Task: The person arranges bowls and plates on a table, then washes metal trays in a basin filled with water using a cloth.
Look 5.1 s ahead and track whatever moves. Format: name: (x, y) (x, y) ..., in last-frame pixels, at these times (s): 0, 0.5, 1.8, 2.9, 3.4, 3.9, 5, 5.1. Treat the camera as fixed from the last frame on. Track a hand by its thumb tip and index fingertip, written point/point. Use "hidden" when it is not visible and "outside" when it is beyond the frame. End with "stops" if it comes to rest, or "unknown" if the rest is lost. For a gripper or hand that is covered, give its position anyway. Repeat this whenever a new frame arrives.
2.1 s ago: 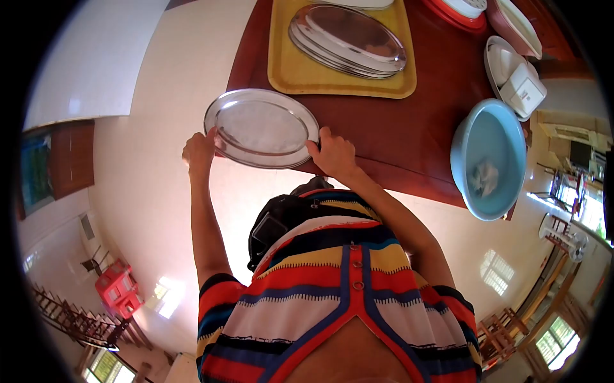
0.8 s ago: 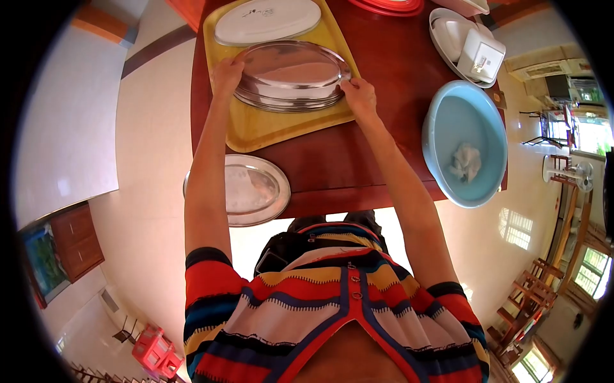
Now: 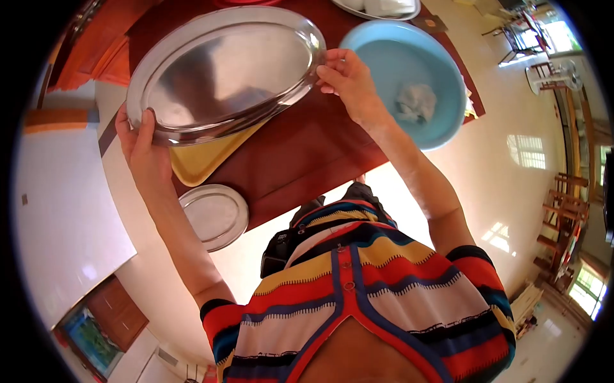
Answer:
oval steel tray: (225, 75) (406, 53) (412, 68) (444, 75) (436, 97) (412, 83) (397, 87) (397, 87)
white washcloth: (415, 102) (413, 103) (406, 60) (426, 60) (433, 71) (398, 71) (384, 97) (391, 101)
left hand: (148, 109)/(136, 96) (380, 53)/(363, 33) (393, 71)/(379, 56) (430, 90)/(425, 78) (415, 125)/(430, 122) (392, 111)/(375, 79) (357, 99)/(353, 83) (359, 97)/(354, 83)
right hand: (320, 69)/(324, 60) (413, 111)/(414, 91) (416, 57)/(408, 54) (430, 50)/(422, 44) (438, 64)/(433, 62) (408, 71)/(405, 65) (395, 120)/(388, 103) (405, 118)/(398, 102)

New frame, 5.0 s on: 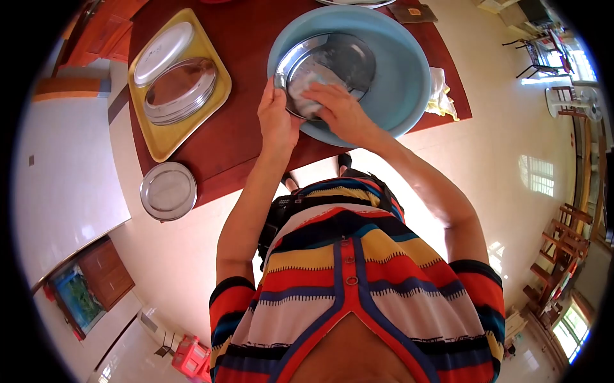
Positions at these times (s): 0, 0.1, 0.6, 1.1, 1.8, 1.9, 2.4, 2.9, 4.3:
white washcloth: (311, 86) (327, 90) (351, 50) (298, 77) (361, 59) (355, 52) (314, 86) (360, 76) (360, 73)
right hand: (320, 110)/(307, 92) (338, 109)/(328, 91) (349, 64)/(343, 56) (302, 96)/(289, 77) (352, 71)/(348, 60) (347, 65)/(348, 49) (305, 105)/(295, 83) (361, 96)/(354, 76) (358, 88)/(354, 70)

